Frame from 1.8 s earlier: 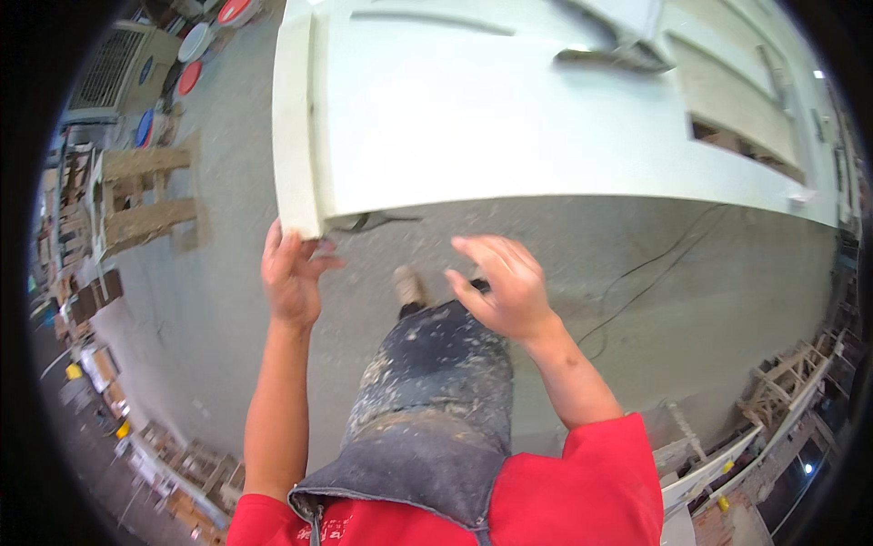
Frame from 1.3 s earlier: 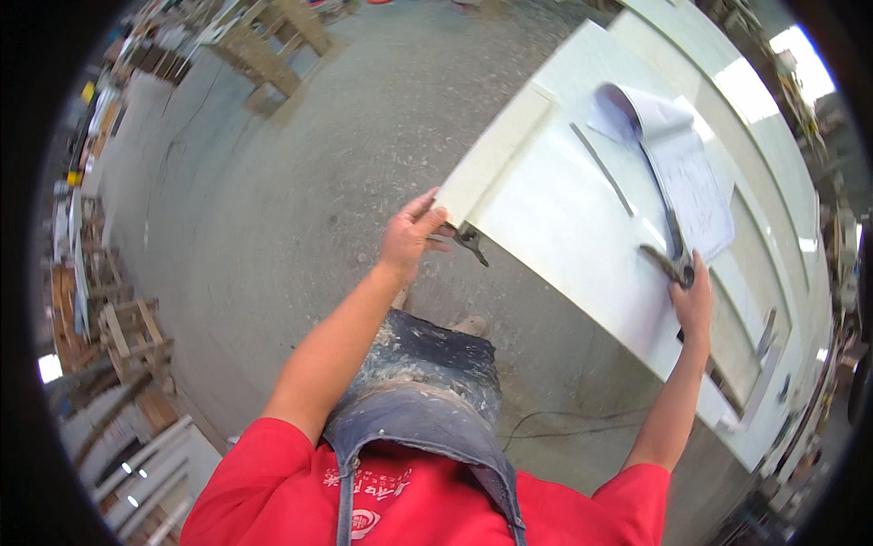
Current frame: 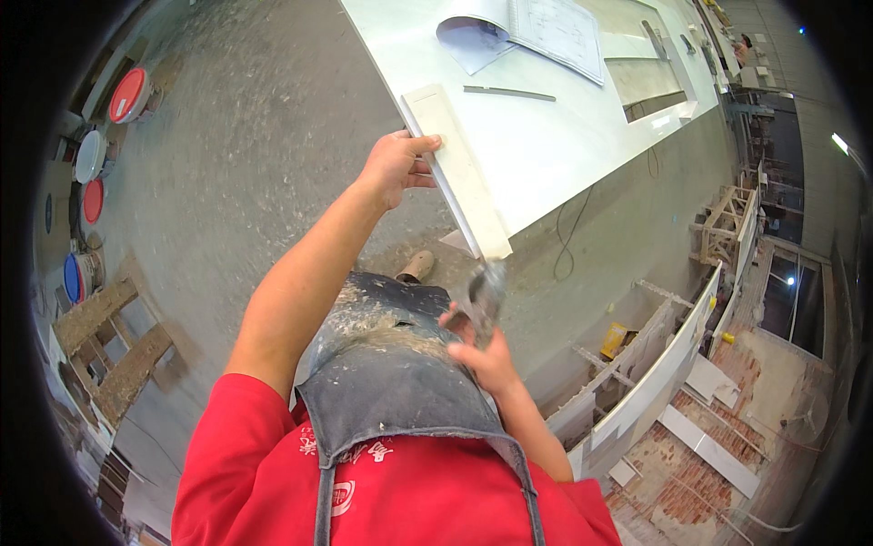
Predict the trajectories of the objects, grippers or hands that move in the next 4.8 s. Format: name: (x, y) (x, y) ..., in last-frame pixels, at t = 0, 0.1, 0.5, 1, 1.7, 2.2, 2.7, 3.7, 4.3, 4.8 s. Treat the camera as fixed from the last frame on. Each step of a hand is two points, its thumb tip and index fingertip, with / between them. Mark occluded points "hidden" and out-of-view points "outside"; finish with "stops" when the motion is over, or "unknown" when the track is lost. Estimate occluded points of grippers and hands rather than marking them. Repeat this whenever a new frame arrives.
metal spring clamp: (484, 298) (459, 270) (448, 224) (451, 215) (429, 232) stops
L-shaped beige stone piece: (458, 172) (465, 176) (467, 172) (463, 174) (408, 166) (483, 177) (483, 177) (483, 177) (483, 177) (398, 197)
large white stone slab with cutouts: (559, 109) (559, 109) (559, 109) (559, 109) (559, 109) (559, 109) (559, 109) (603, 30) (510, 28) (591, 38)
left hand: (440, 137)/(439, 144) (446, 138)/(443, 144) (449, 137)/(445, 146) (434, 135)/(432, 142) (393, 125)/(362, 105) (564, 132)/(560, 112) (617, 72)/(610, 54) (589, 35)/(574, 26) (579, 183)/(561, 196) (406, 276)/(392, 289)
right hand: (448, 352)/(452, 309) (430, 321)/(436, 293) (428, 260)/(428, 267) (414, 250)/(414, 258) (567, 297)/(555, 292) (645, 233)/(636, 229) (693, 167)/(687, 163) (687, 91)/(677, 90) (689, 101)/(677, 99) (663, 123)/(643, 122)

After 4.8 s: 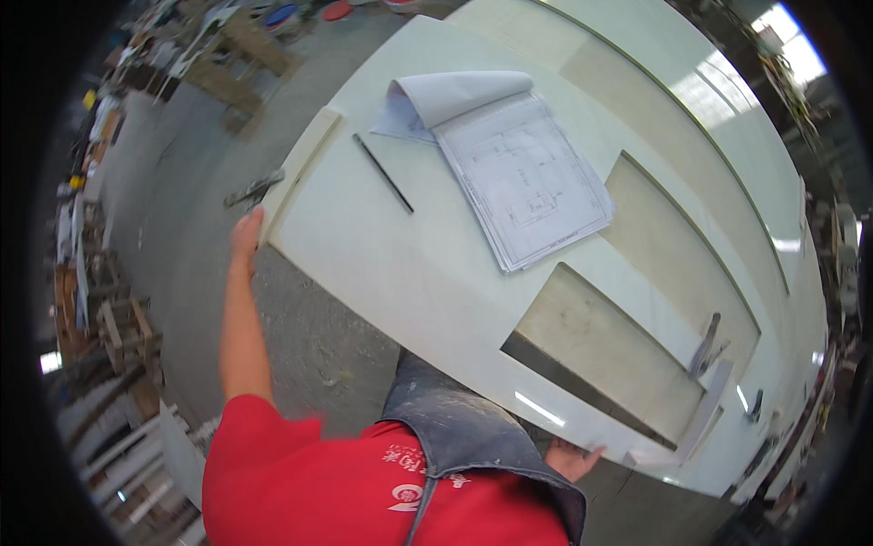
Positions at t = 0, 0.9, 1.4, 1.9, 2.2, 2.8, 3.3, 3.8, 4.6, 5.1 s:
L-shaped beige stone piece: (701, 416) (701, 416) (701, 416) (701, 416) (696, 413) (707, 479) (650, 530) (684, 494) (678, 460) (687, 453)
L-shaped beige stone piece: (297, 171) (287, 166) (292, 151) (321, 168) (321, 168) (321, 168) hidden hidden hidden hidden
large white stone slab with cutouts: (628, 280) (630, 286) (639, 280) (707, 337) stops
left hand: (258, 209)/(259, 215) (259, 185)/(270, 193) (268, 165)/(251, 165) (642, 395)/(647, 372) (696, 413)/(678, 398) (687, 486)/(686, 457) outside/(619, 520) (661, 509)/(655, 488) (658, 476)/(655, 457) (655, 467)/(678, 453)
right hand: (606, 445)/(591, 423) (561, 410)/(547, 399) (573, 431)/(559, 413) (621, 489)/(618, 480) (631, 493)/(630, 486) (710, 423)/(729, 407) (647, 471)/(666, 441) (608, 534)/(597, 521) (631, 482)/(635, 475) (648, 462)/(653, 445)

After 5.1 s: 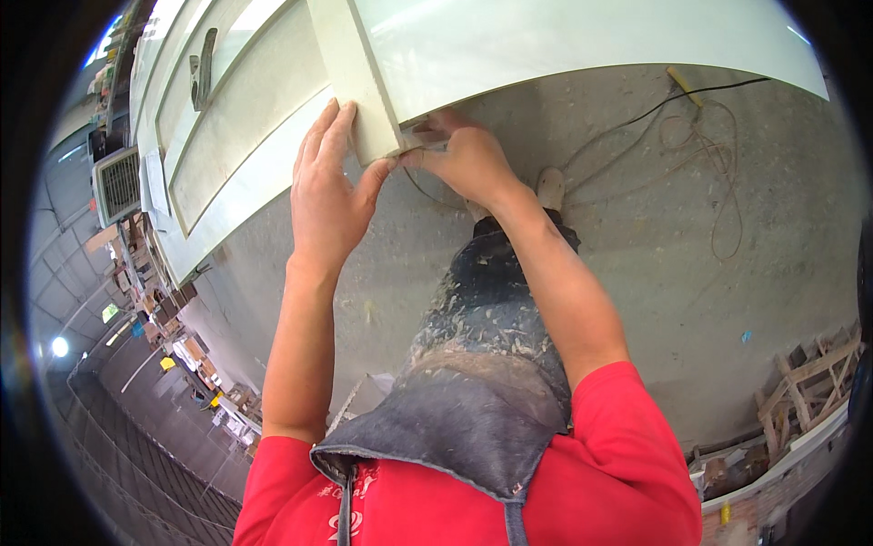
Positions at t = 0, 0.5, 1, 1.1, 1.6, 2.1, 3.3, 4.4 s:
L-shaped beige stone piece: (360, 79) (361, 93) (358, 95) (350, 97) (341, 102) (342, 109) (382, 128) (343, 45)
left hand: (384, 160)/(351, 103) (385, 148)/(350, 95) (367, 180)/(341, 153) (355, 178)/(358, 161) (342, 148)/(362, 129) (342, 146)/(356, 134) (358, 136)/(372, 122) (368, 138)/(363, 121)
right hand: (406, 159)/(419, 122) (405, 149)/(423, 108) (409, 145)/(423, 114) (411, 132)/(416, 107) (362, 143)/(386, 110) (371, 145)/(392, 117) (478, 145)/(494, 140) outside

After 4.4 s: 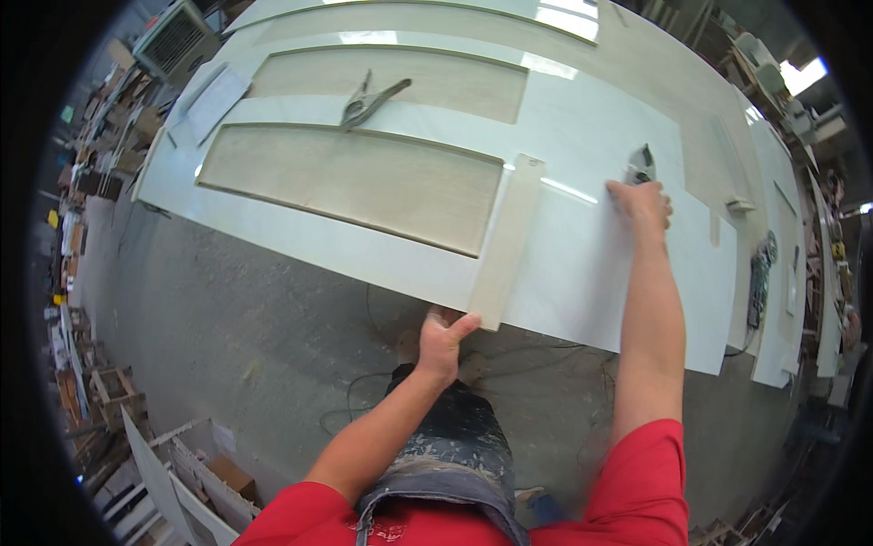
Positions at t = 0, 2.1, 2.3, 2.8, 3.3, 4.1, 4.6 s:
metal spring clamp: (642, 168) (484, 311) (480, 310) (542, 370) stops
metal spring clamp: (366, 102) (366, 102) (366, 102) (366, 102) (366, 102) (403, 112) (401, 110)
L-shaped beige stone piece: (506, 246) (536, 306) (545, 309) (573, 361) stops
left hand: (476, 317)/(463, 291) (435, 289)/(440, 279) (438, 291)/(444, 285) (462, 345)/(459, 332) (421, 177)/(407, 128) (389, 122)/(385, 91) (387, 118)/(382, 89)
right hand: (610, 187)/(656, 192) (487, 317)/(506, 297) (489, 325)/(511, 300) (504, 412)/(534, 386) (500, 444)/(520, 435) (535, 363)/(565, 357) (541, 365)/(566, 361)

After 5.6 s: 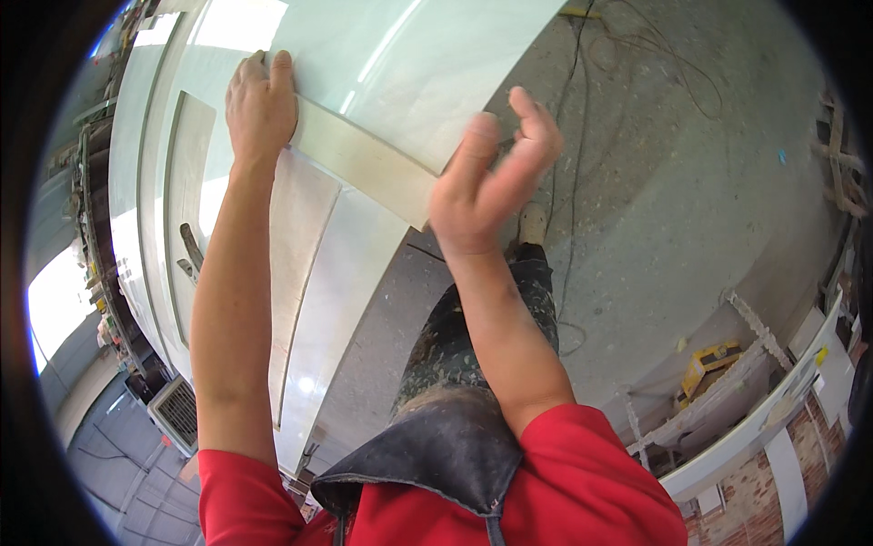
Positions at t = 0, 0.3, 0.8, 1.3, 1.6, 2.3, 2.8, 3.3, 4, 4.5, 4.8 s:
metal spring clamp: (191, 255) (191, 255) (191, 255) (191, 255) (191, 255) (191, 255) (190, 259) (272, 254) (409, 249) (402, 247) (393, 228)
L-shaped beige stone piece: (360, 158) (358, 157) (369, 162) (364, 164) (362, 167) (349, 135) (349, 135) (349, 135) (340, 179) (326, 182) (308, 171)
left hand: (283, 54)/(260, 52) (284, 55)/(261, 53) (282, 55)/(259, 52) (278, 54)/(254, 50) (279, 53)/(255, 50) (236, 140)/(185, 142) (216, 270)/(194, 253) (433, 382)/(435, 358) (385, 266)/(322, 164) (359, 291)/(315, 174) (336, 271)/(304, 172)
right hand: (487, 124)/(524, 97) (485, 122)/(512, 95) (446, 173)/(488, 132) (439, 165)/(479, 139) (437, 165)/(477, 139) (546, 209)/(548, 206) (459, 345)/(465, 325) (433, 367)/(417, 325) (403, 271)/(398, 247) (385, 268)/(372, 230) (404, 274)/(398, 216)

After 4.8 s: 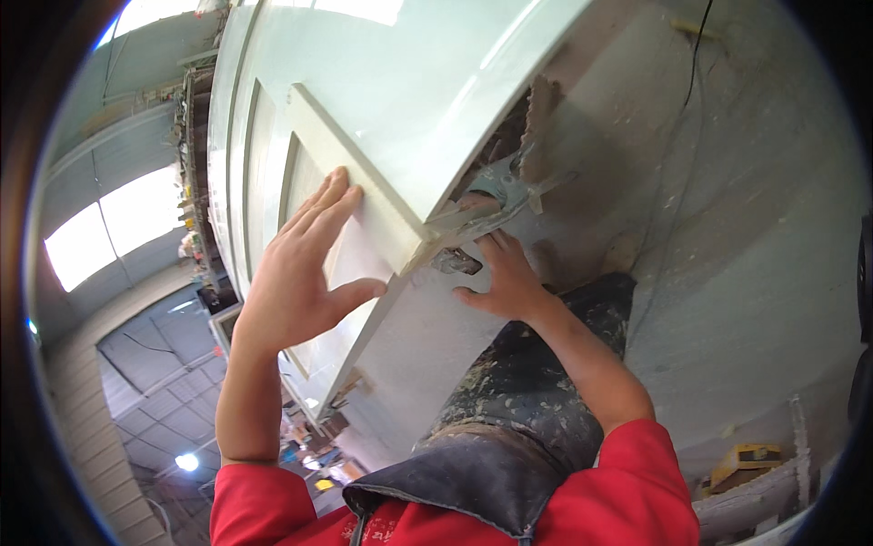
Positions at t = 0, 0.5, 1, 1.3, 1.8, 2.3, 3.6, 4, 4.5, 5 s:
L-shaped beige stone piece: (366, 184) (365, 149) stops
left hand: (374, 286)/(356, 189) (405, 325)/(359, 298) (401, 386)/(400, 386) (536, 410)/(540, 408) (538, 480)/(548, 474) (619, 474)/(628, 460) (826, 416)/(829, 381) unknown
right hand: (460, 290)/(468, 232) (513, 344)/(522, 310) (451, 374)/(452, 350) (403, 429)/(412, 418) (404, 444)/(414, 441) (497, 525)/(514, 523) unknown

